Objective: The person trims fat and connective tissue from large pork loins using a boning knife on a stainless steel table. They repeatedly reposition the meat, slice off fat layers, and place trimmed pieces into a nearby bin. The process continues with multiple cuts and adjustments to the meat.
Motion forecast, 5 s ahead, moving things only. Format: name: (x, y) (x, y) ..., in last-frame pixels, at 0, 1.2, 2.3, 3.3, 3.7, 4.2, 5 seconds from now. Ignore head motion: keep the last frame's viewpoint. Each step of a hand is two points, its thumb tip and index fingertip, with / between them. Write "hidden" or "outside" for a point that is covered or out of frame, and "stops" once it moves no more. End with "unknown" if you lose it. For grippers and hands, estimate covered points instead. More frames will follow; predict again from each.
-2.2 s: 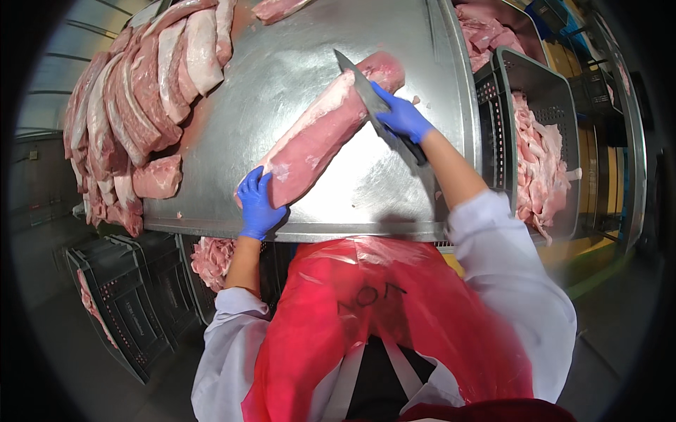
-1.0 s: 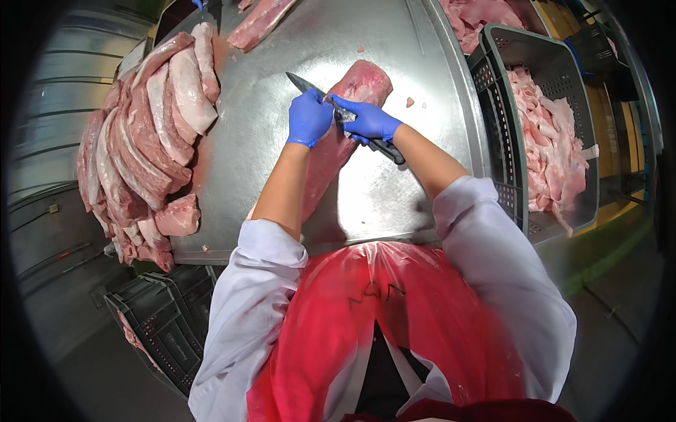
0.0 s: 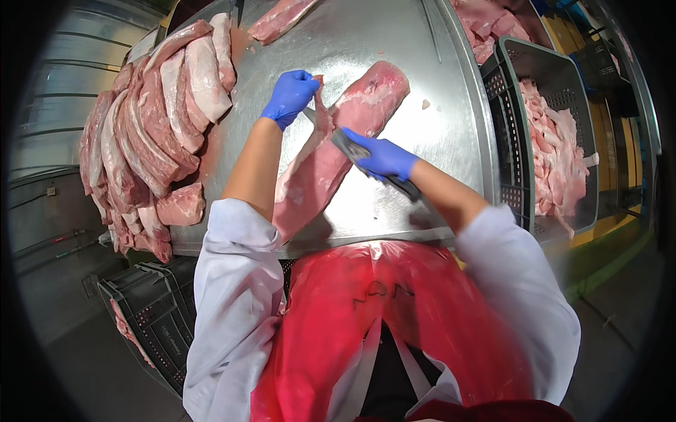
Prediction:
black-handled knife: (359, 155) (357, 172) (316, 205) (255, 236) (368, 173) (468, 199) (427, 172)
fatty pork trimming strip: (321, 114) (281, 173) (263, 179) (172, 225) (156, 195) (399, 170) (400, 161)
left hand: (321, 81)/(314, 91) (261, 166)/(252, 150) (239, 157)/(238, 155) (142, 210)/(143, 202) (97, 150)/(120, 128) (413, 182)/(403, 162) (402, 159)/(399, 155)
right hand: (358, 161)/(345, 130) (364, 185)/(353, 148) (322, 210)/(302, 183) (269, 243)/(248, 226) (370, 189)/(368, 158) (471, 218)/(480, 192) (435, 183)/(430, 156)

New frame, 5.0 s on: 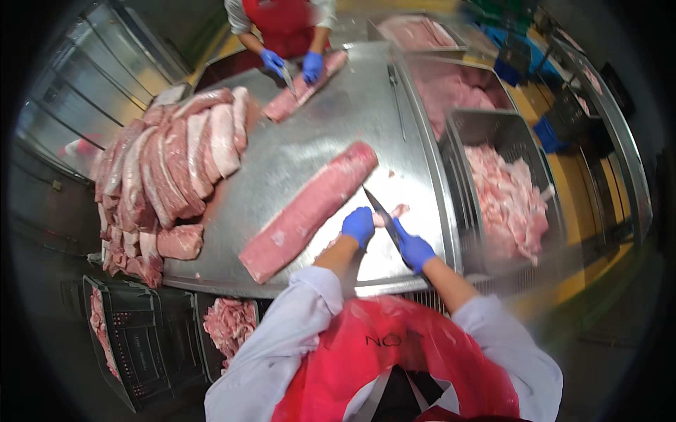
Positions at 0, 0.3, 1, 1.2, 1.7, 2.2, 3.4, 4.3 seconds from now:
black-handled knife: (393, 230) (391, 239) (445, 239) (454, 247) (406, 231) (384, 221) (343, 183) (362, 198)
lean pink pork loin: (308, 211) (308, 211) (308, 211) (308, 211) (308, 211) (308, 211) (312, 224) (332, 211)
fatty pork trimming strip: (370, 222) (349, 199) hidden hidden hidden hidden hidden hidden
left hand: (371, 219)/(369, 217) (355, 205)/(355, 205) (416, 167)/(413, 151) (400, 224)/(403, 218) (305, 264)/(303, 264) (231, 293)/(221, 287) (267, 254)/(265, 247) (330, 173)/(326, 174)
right hand: (401, 240)/(396, 216) (403, 257)/(399, 232) (442, 259)/(456, 235) (451, 270)/(465, 246) (412, 251)/(416, 223) (387, 234)/(393, 210) (337, 187)/(345, 165) (357, 211)/(371, 179)

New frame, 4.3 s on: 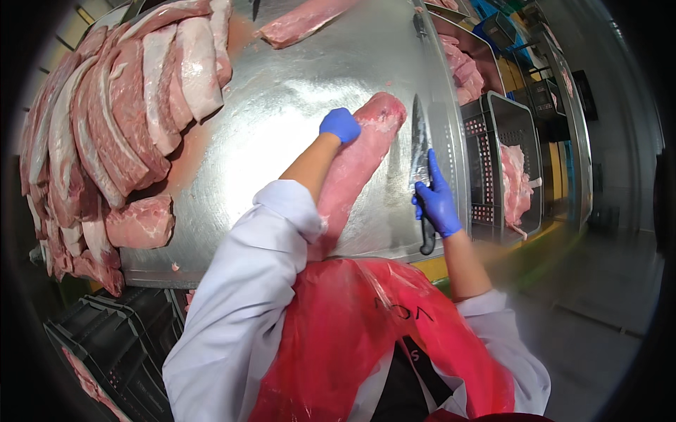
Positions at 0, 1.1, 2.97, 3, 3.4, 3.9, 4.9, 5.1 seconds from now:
black-handled knife: (420, 171) (360, 158) (338, 231) (329, 225) (308, 224) (284, 268) (357, 168) (361, 180)
lean pink pork loin: (352, 169) (343, 178) (323, 189) (323, 189) (323, 189) (323, 189) (351, 212) (345, 211)
long pink pork trimming strip: hidden (349, 125) (249, 169) (253, 170) (225, 214) (149, 375) hidden hidden
left hand: (358, 125)/(347, 124) (351, 119)/(345, 126) (237, 146)/(237, 128) (240, 151)/(239, 132) (185, 206)/(183, 183) outside/(103, 414) (328, 251)/(310, 230) (297, 249)/(282, 233)
right hand: (416, 186)/(431, 152) (358, 160)/(361, 130) (344, 239)/(324, 207) (337, 232)/(317, 200) (318, 232)/(297, 202) (298, 273)/(265, 255) (357, 171)/(355, 138) (360, 188)/(360, 154)

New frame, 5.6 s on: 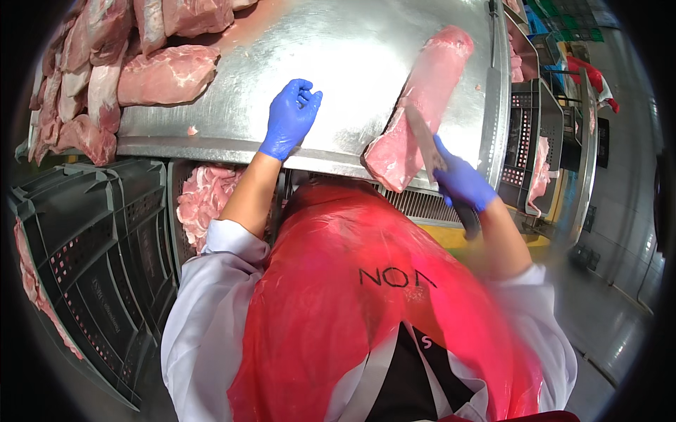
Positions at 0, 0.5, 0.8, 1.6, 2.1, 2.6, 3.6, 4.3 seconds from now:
black-handled knife: (435, 164) (450, 115) (425, 104) (413, 140) (414, 197) (391, 189) (446, 97) (459, 74)
lean pink pork loin: (420, 109) (421, 112) (420, 113) (429, 112) (435, 113) (435, 113) (398, 83) (406, 74)
short pork trimming strip: hidden hidden hidden (406, 107) (398, 109) (397, 130) hidden hidden
left hand: (321, 96)/(311, 90) (408, 101)/(402, 101) (406, 99)/(400, 101) (406, 101)/(399, 105) (404, 88)/(404, 101) (371, 105)/(379, 113) (391, 121)/(357, 91) (378, 96)/(382, 82)
right hand: (437, 174)/(436, 139) (446, 130)/(458, 99) (422, 111)/(434, 82) (415, 148)/(418, 112) (420, 213)/(413, 174) (393, 192)/(382, 154) (441, 112)/(441, 106) (456, 95)/(457, 87)

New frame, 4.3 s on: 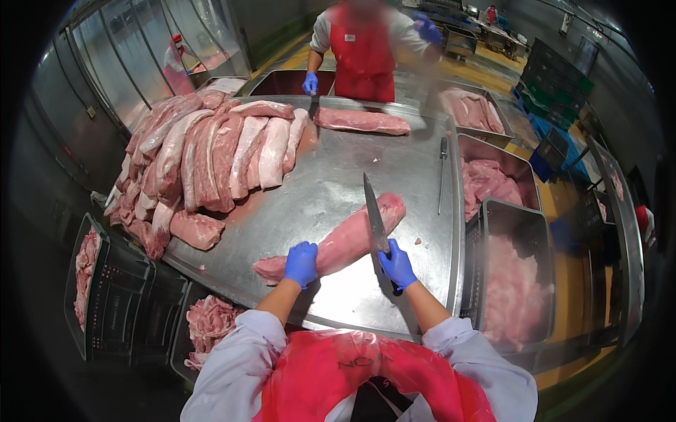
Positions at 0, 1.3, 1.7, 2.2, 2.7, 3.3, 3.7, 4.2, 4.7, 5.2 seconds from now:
black-handled knife: (380, 234) (366, 207) (366, 262) (371, 283) (427, 322) (439, 319) (429, 310) (426, 289) (403, 288) (389, 300)
lean pink pork loin: (338, 245) (341, 251) (346, 254) (305, 268) (433, 198) (499, 180) (499, 180) hidden hidden hidden
lean pork loin half: hidden hidden hidden (371, 228) (371, 228) (351, 234) (356, 261) (487, 137) hidden hidden
fat-covered pork loin: (207, 161) (207, 161) (207, 161) (207, 161) (207, 161) (207, 161) (207, 161) (207, 161) (209, 165) (207, 183)
left hand: (312, 264)/(314, 254) (325, 268)/(323, 252) (325, 267)/(327, 258) (310, 268)/(305, 251) (428, 165)/(434, 162) (357, 235)/(342, 210) (346, 247)/(353, 240) (334, 186)/(323, 168) (211, 171)/(198, 171) (207, 200)/(216, 199)
right hand: (379, 254)/(384, 246) (368, 221)/(372, 214) (372, 274)/(376, 267) (381, 294)/(384, 290) (424, 338)/(428, 337) (435, 336)/(438, 336) (427, 328)/(430, 319) (422, 307)/(427, 296) (398, 305)/(404, 294) (382, 318)/(391, 307)

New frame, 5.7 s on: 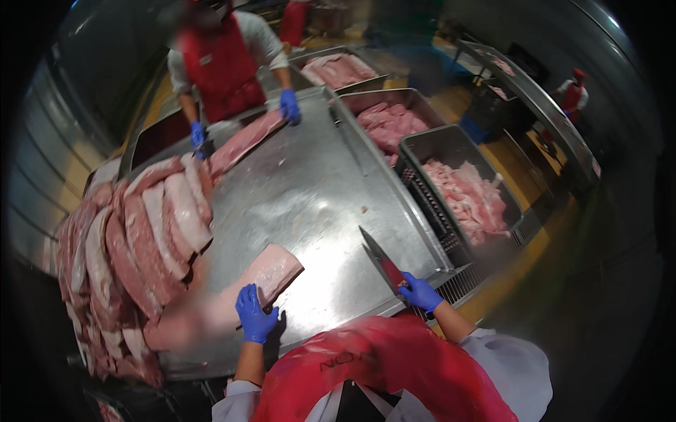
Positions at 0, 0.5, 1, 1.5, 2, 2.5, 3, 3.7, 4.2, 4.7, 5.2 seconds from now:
black-handled knife: (393, 274) (434, 264) (452, 253) (439, 255) (396, 284) (394, 286) (387, 274) (374, 248) (406, 262) (428, 257) (429, 265)
fat-covered pork loin: (227, 301) (257, 285) stops
black-handled honing steel: (346, 142) (346, 142) (342, 143) (328, 226) (356, 261) (359, 270) (356, 270) (364, 264) (404, 263) (363, 184) (368, 170)
left hand: (273, 307)/(256, 288) (331, 216)/(329, 202) (353, 171)/(352, 172) (299, 235)/(292, 231) (338, 296)/(330, 297) (339, 303)/(328, 306) (335, 299)/(335, 310) (325, 316)/(319, 314) (364, 303)/(355, 302) (369, 213)/(362, 213) (259, 302)/(235, 279)
right hand: (399, 290)/(400, 272) (438, 284)/(442, 267) (456, 277)/(458, 263) (443, 276)/(445, 259) (408, 296)/(395, 271) (404, 292)/(386, 275) (347, 262)/(346, 233) (389, 274)/(387, 264) (415, 273)/(414, 281) (438, 268)/(436, 273) (438, 273)/(436, 278)

